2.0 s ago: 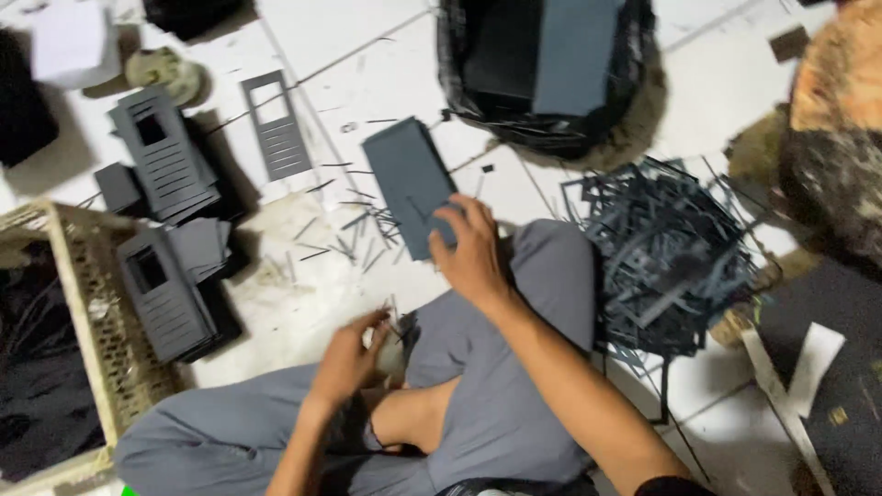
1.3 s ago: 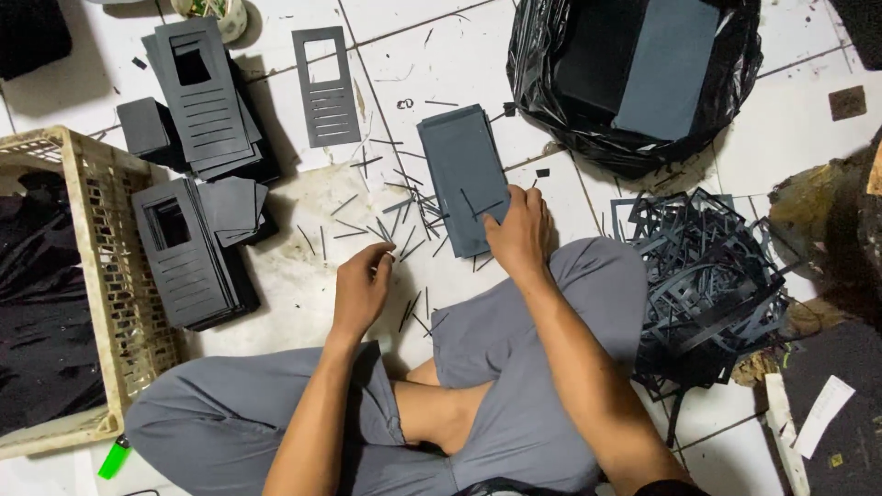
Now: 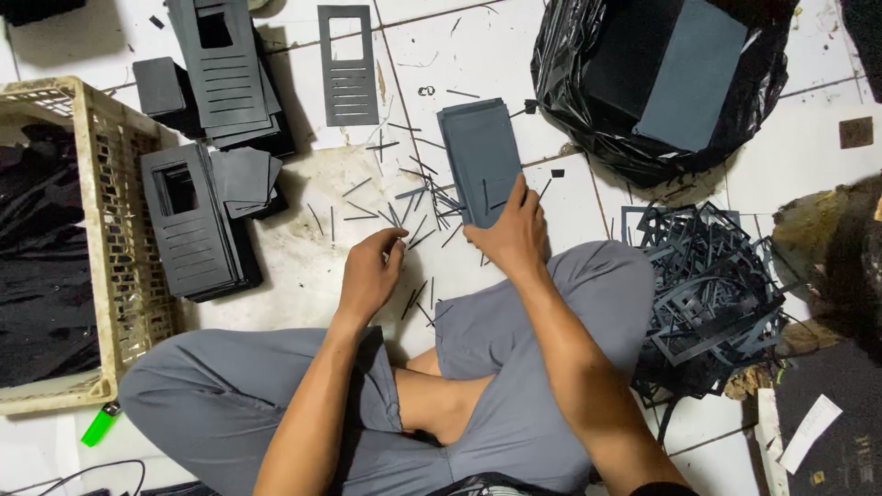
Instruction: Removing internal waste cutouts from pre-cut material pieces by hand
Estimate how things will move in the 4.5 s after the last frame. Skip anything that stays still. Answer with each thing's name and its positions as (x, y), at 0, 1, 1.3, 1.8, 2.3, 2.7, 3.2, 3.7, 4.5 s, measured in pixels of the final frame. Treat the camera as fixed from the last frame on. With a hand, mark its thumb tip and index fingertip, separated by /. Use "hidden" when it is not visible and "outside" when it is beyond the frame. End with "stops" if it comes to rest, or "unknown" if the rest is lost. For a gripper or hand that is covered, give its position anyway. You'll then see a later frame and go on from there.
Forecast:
left hand: (397, 243)/(406, 234) (471, 201)/(488, 205) (492, 156)/(470, 168) (522, 207)/(495, 187) (453, 232)/(454, 217) (466, 225)/(461, 210) (454, 212)/(455, 206) (459, 207)/(459, 208) (436, 195)/(455, 214)
right hand: (470, 229)/(521, 176) (492, 222)/(534, 177) (479, 233)/(524, 179) (522, 196)/(489, 194) (514, 219)/(520, 228) (525, 211)/(524, 198) (529, 210)/(521, 200) (536, 197)/(542, 189) (514, 218)/(511, 188)

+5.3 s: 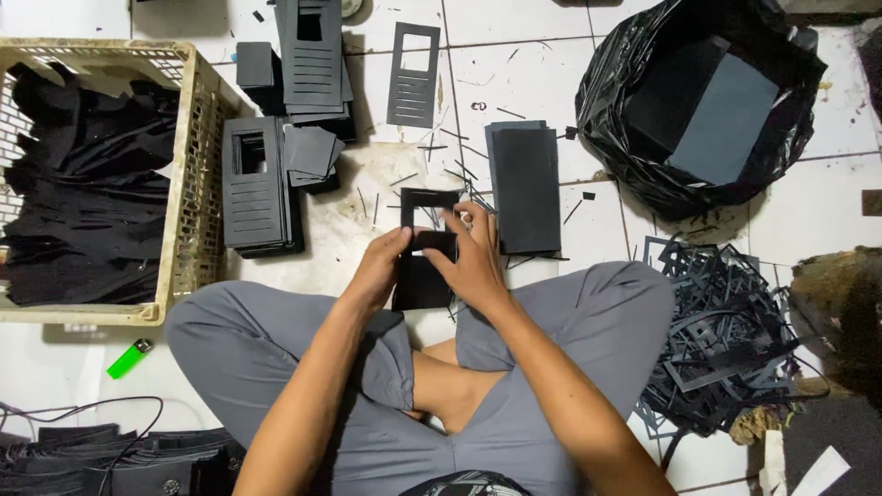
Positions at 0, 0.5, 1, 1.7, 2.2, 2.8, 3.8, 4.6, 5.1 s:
black panel with window and card slots: (427, 249) (420, 265) (396, 248) (416, 283) (429, 278) (427, 285) (432, 287) (436, 274) (397, 225)
small black rectangular cutout: (434, 242) (396, 210) (312, 150) stops
thin dark border trim: hidden hidden hidden (447, 249) (449, 221) (441, 223) (457, 229) (460, 231) (451, 322)
left hand: (408, 229)/(422, 227) (394, 243)/(402, 241) (370, 223)/(382, 220) (434, 242)/(431, 241) (431, 226)/(440, 232) (414, 222)/(428, 236) (435, 225)/(452, 230) (448, 236)/(450, 216) (374, 203)/(390, 200)
right hand: (425, 251)/(440, 215) (389, 217)/(395, 215) (356, 166)/(363, 154) (454, 243)/(449, 242) (466, 224)/(461, 215) (413, 252)/(423, 261) (436, 251)/(431, 248) (459, 230)/(458, 242) (427, 266)/(437, 277)

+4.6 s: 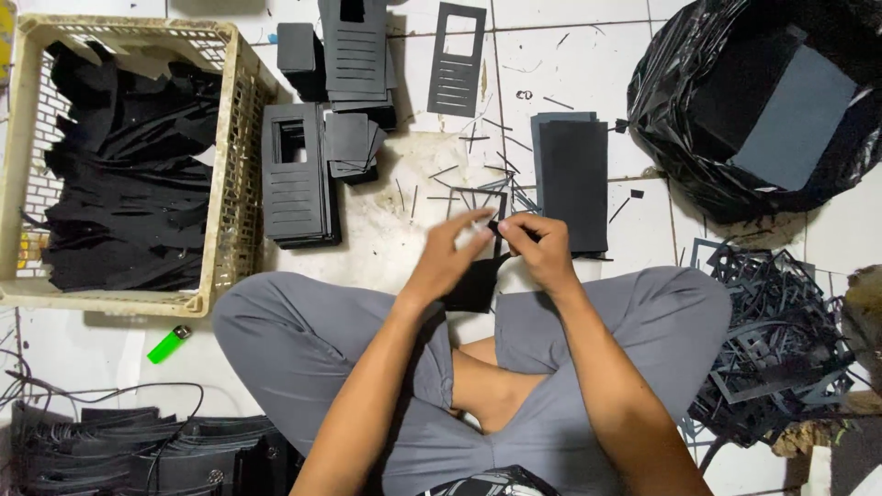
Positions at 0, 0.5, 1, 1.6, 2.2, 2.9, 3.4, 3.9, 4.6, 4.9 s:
black panel with window and card slots: (475, 269) (433, 216) (454, 217) (399, 192) (481, 216) (473, 220) (466, 220) stops
thin dark border trim: (500, 225) (485, 317) stops
left hand: (492, 230)/(493, 209) (411, 192)/(426, 189) (458, 214)/(457, 220) (396, 186)/(398, 192) (475, 228)/(476, 227) (482, 236)/(475, 231) (464, 217)/(461, 217) (479, 233)/(474, 235) (471, 220)/(468, 227) (477, 231)/(473, 232)
right hand: (501, 224)/(498, 236) (464, 260)/(473, 271) (479, 272)/(472, 263) (475, 288)/(452, 255) (500, 230)/(498, 219) (484, 238)/(486, 240) (483, 235)/(480, 230) (485, 240)/(485, 243) (485, 235)/(482, 232) (485, 239)/(485, 239)

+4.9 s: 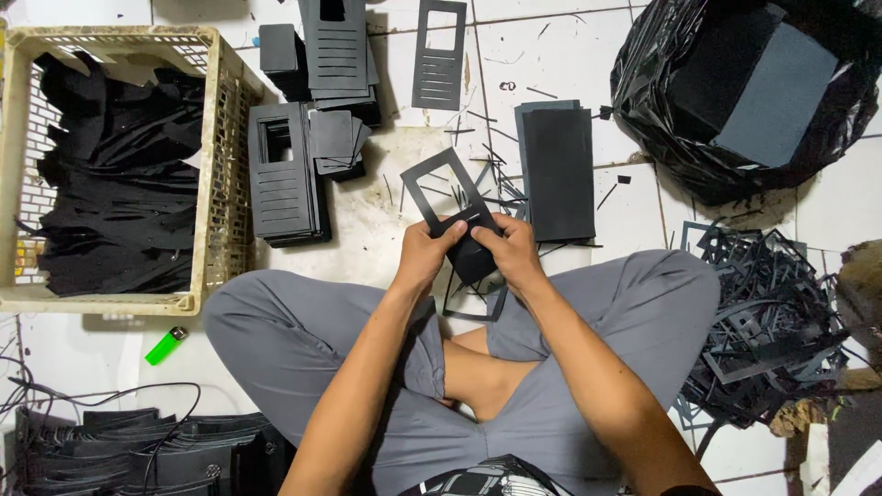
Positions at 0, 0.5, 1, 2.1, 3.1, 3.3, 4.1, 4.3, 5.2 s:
left hand: (464, 226)/(461, 227) (453, 209)/(451, 212) (467, 225)/(462, 230) (466, 223)/(459, 227) (468, 221)/(459, 220) (468, 226)/(460, 226) (470, 219)/(458, 232) (472, 223)/(466, 235) (463, 224)/(463, 232)

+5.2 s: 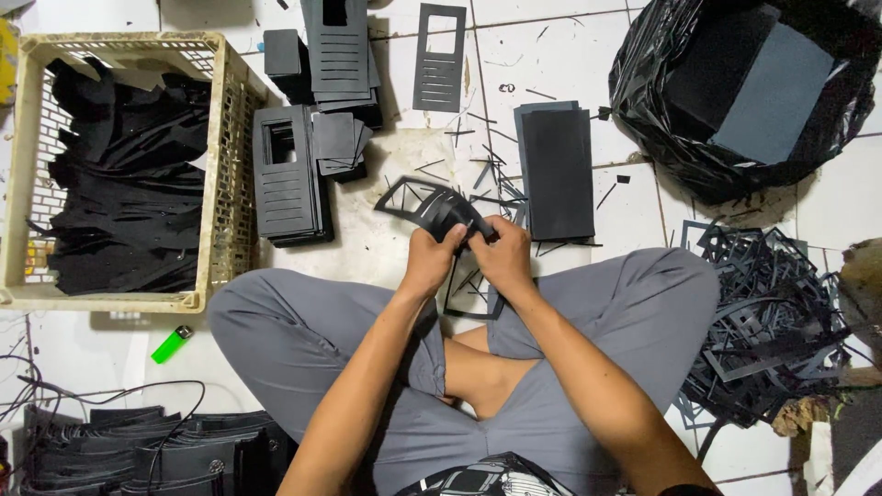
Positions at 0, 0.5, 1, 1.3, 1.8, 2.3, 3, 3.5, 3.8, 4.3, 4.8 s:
black panel with window and card slots: (441, 211) (453, 219) (461, 222) (457, 219) (457, 212) (455, 214) (451, 203) (458, 210) (456, 210) (452, 210) (447, 208)
left hand: (464, 226)/(464, 234) (468, 227)/(456, 219) (444, 214)/(457, 226) (444, 215)/(460, 225) (442, 216)/(455, 224) (458, 229)/(459, 202) (443, 213)/(446, 198) (451, 217)/(453, 209) (445, 217)/(445, 210) (452, 225)/(450, 213) (442, 220)/(442, 210)
right hand: (476, 237)/(475, 237) (482, 229)/(477, 224) (471, 228)/(473, 206) (472, 220)/(474, 216) (470, 227)/(474, 224) (468, 231)/(470, 226) (492, 223)/(489, 216) (476, 224)/(479, 206) (465, 226)/(466, 213) (467, 227)/(467, 227) (490, 219)/(486, 218)

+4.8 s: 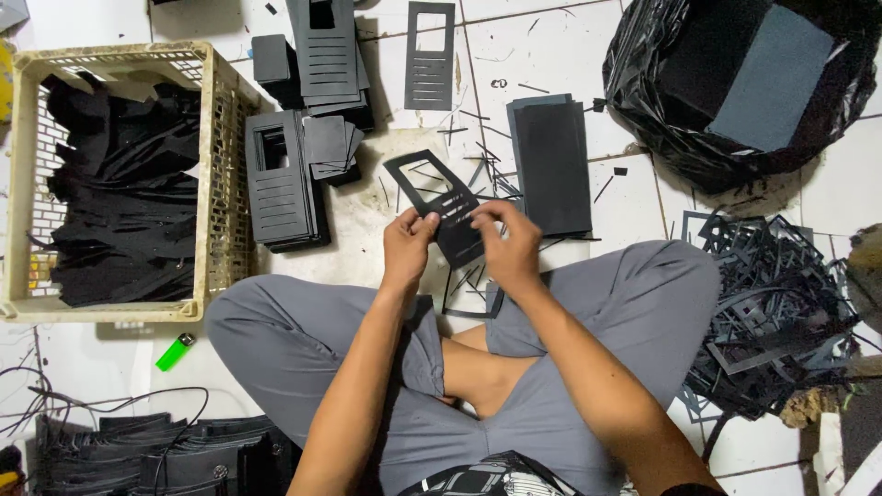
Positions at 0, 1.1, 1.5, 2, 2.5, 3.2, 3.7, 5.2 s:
black panel with window and card slots: (440, 205) (438, 206) (431, 199) (449, 212) (448, 205) (437, 204) (435, 197) (263, 176)
left hand: (434, 218)/(434, 207) (429, 214)/(427, 204) (415, 207)/(416, 201) (447, 220)/(437, 205) (447, 223)/(435, 202) (441, 222)/(430, 205) (422, 208)/(427, 197) (247, 201)/(230, 190)
right hand: (480, 215)/(476, 214) (473, 221)/(471, 219) (495, 216)/(498, 191) (472, 231)/(477, 189) (453, 230)/(449, 219) (455, 227)/(447, 224) (486, 209)/(489, 197) (298, 201)/(303, 188)

